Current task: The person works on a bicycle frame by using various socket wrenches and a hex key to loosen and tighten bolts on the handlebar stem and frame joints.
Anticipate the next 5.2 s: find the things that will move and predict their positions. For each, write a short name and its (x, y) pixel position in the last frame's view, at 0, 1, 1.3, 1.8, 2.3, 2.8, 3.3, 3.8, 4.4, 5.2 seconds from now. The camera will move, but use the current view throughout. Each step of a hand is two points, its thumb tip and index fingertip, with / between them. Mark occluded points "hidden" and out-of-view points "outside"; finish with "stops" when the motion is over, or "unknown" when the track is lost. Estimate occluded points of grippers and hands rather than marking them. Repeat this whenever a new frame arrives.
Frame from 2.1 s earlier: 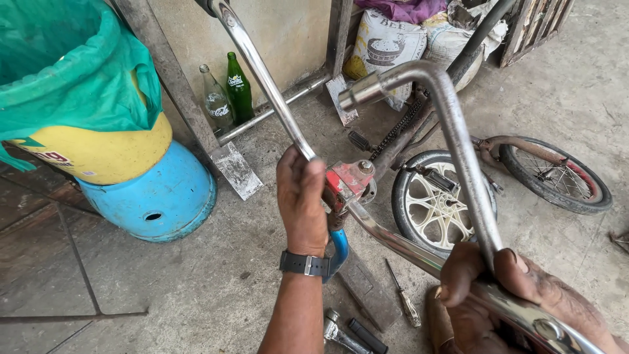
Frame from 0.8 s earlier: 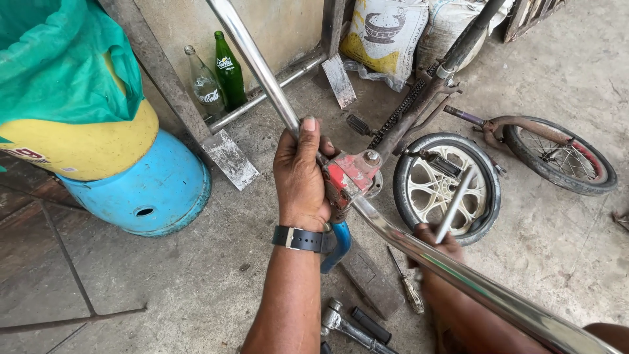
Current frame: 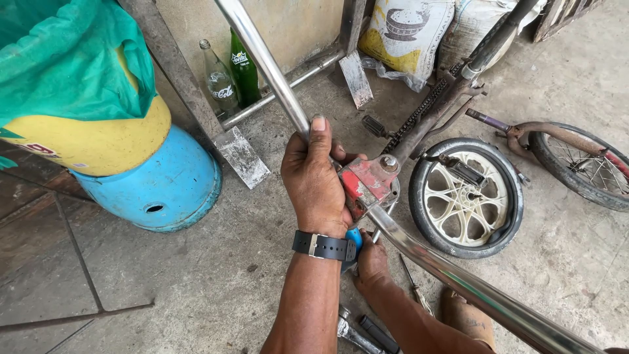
L-shaped steel socket wrench: (379, 228) (476, 225) (594, 170) (505, 135) (458, 133) (461, 121) (485, 104) (483, 102) (481, 116) (476, 143)
bicycle frame with chrome handlebar and blue fork: (368, 182) (374, 194) (385, 196) (378, 191) (384, 198) (371, 186) (364, 161) (363, 159) (366, 165) (364, 169)
left hand: (317, 120)/(329, 145) (322, 134)/(334, 147) (339, 152)/(350, 157) (332, 149)/(344, 156) (370, 156)/(341, 134) (419, 149)/(411, 139) (412, 108)/(401, 112) (412, 106)/(396, 113) (409, 109)/(396, 114) (404, 117)/(395, 108)
right hand: (364, 229)/(359, 228) (430, 253)/(432, 258) (566, 208)/(554, 193) (532, 159)/(499, 125) (476, 151)/(447, 121) (465, 144)/(443, 115) (574, 139)/(564, 138) (565, 130)/(562, 137) (565, 156)/(557, 157) (563, 185)/(532, 227)

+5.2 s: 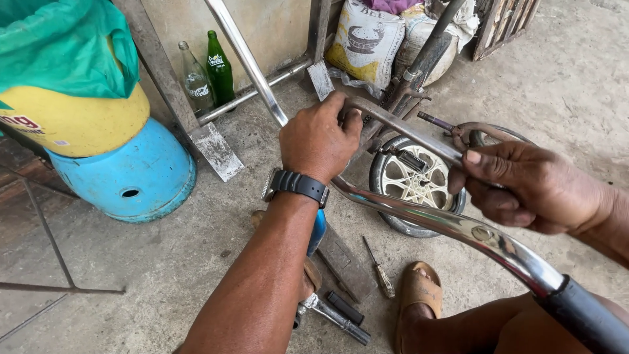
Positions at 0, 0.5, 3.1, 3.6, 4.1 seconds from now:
L-shaped steel socket wrench: (408, 131) (395, 152) (429, 139) (376, 159) (419, 113)
right hand: (469, 160)/(451, 195) (445, 185)/(444, 220) (477, 155)/(460, 164) (545, 266)/(554, 265) (472, 151)/(448, 158)

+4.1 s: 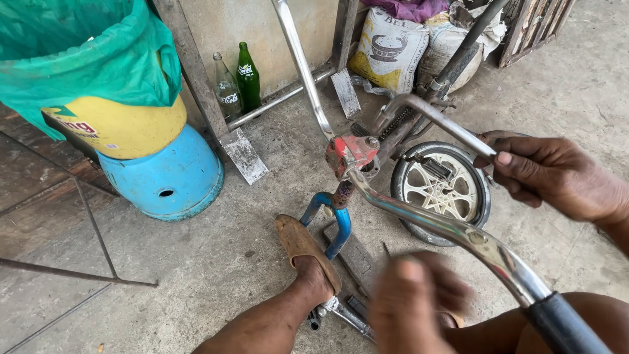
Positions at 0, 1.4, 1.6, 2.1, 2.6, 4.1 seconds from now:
L-shaped steel socket wrench: (444, 122) (408, 150) (446, 138) (436, 142) (424, 115) (444, 146)
bicycle frame with chrome handlebar and blue fork: (352, 154) (348, 156) (345, 153) (344, 155) (344, 157) (345, 165)
left hand: (385, 254)/(413, 258) (380, 121)/(377, 105) (391, 114)/(382, 118) (367, 140)/(365, 144) (365, 131)/(371, 119) (383, 143)/(365, 119)
right hand: (499, 161)/(474, 168) (432, 185)/(404, 187) (475, 188)/(444, 172) (490, 181)/(467, 176) (473, 130)/(462, 144) (496, 181)/(463, 159)

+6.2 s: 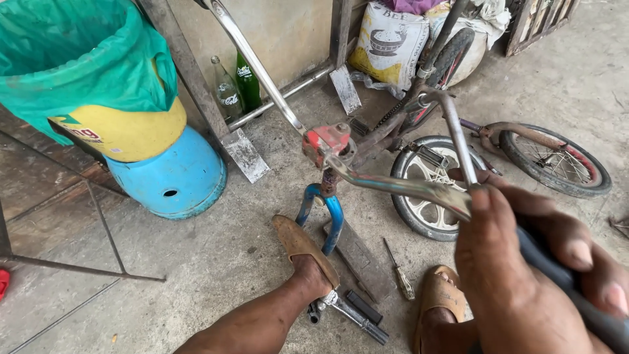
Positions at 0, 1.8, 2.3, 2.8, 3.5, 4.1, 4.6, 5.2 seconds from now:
L-shaped steel socket wrench: (457, 136) hidden hidden outside (471, 161) (417, 143) (420, 132) (419, 141)
bicycle frame with chrome handlebar and blue fork: (327, 145) (344, 164) (336, 168) (348, 173) (366, 190) (338, 174) stops
left hand: (310, 209)/(322, 220) (363, 230)/(357, 239) (351, 229)/(346, 237) (353, 232)/(323, 218) (338, 135)/(345, 146) (301, 130)/(312, 146) (302, 135)/(312, 150) (301, 134)/(314, 152)

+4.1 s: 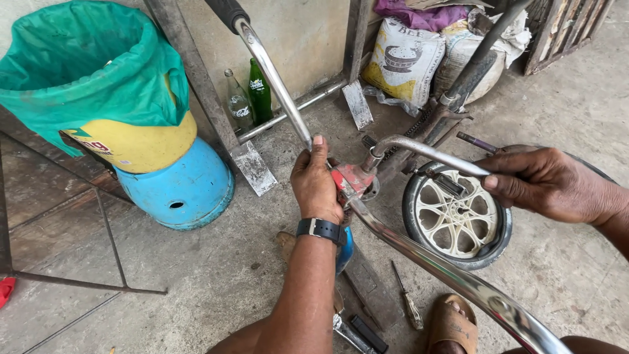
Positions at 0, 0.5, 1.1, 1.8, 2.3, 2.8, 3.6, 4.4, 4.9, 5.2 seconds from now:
L-shaped steel socket wrench: (432, 153) (436, 143) (435, 152) (425, 210) (481, 161) (436, 140) (421, 131) (435, 150) (444, 169) (451, 189)
right hand: (488, 186)/(464, 175) (489, 160)/(469, 140) (484, 180)/(471, 147) (471, 225)/(409, 230) (523, 226)/(509, 231) (481, 157)/(470, 159) (446, 118)/(438, 103) (486, 176)/(471, 171) (508, 209)/(497, 227) (514, 222)/(464, 222)

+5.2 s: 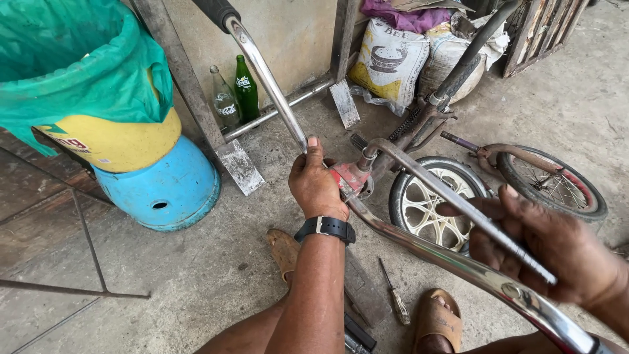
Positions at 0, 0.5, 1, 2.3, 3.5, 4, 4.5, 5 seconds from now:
L-shaped steel socket wrench: (442, 190) (421, 191) (451, 154) (423, 144) (484, 150) (436, 149) (418, 137) (385, 121)
left hand: (311, 140)/(325, 154) (315, 137)/(327, 150) (315, 137)/(327, 149) (313, 138)/(325, 153) (318, 144)/(329, 154) (317, 145)/(328, 160) (316, 145)/(328, 157) (321, 153)/(330, 164)
right hand: (503, 221)/(455, 221) (462, 243)/(453, 239) (497, 199)/(487, 205) (465, 159)/(461, 143) (513, 212)/(480, 197) (466, 170)/(458, 169) (431, 118)/(428, 118) (415, 107)/(422, 115)

